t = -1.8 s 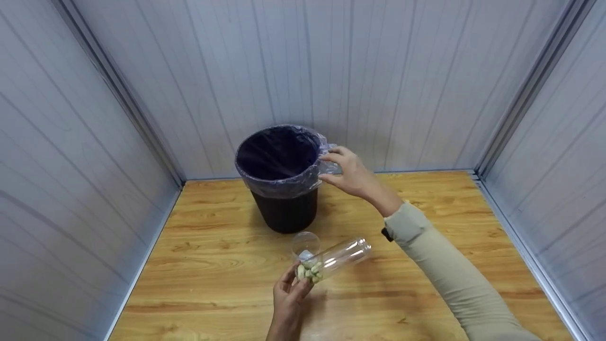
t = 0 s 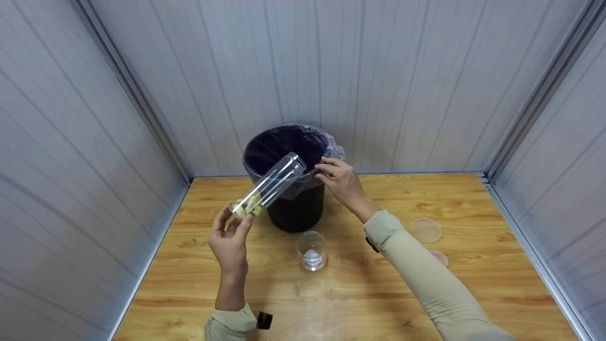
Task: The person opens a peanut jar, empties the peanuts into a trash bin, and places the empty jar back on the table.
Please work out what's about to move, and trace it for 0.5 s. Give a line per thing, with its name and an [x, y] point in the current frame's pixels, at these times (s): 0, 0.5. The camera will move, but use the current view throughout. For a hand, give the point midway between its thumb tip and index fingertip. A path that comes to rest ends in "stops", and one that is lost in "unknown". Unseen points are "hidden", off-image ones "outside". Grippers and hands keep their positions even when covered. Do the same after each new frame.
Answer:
tall clear plastic jar: [269, 186] [261, 175]
left hand: [238, 209] [233, 191]

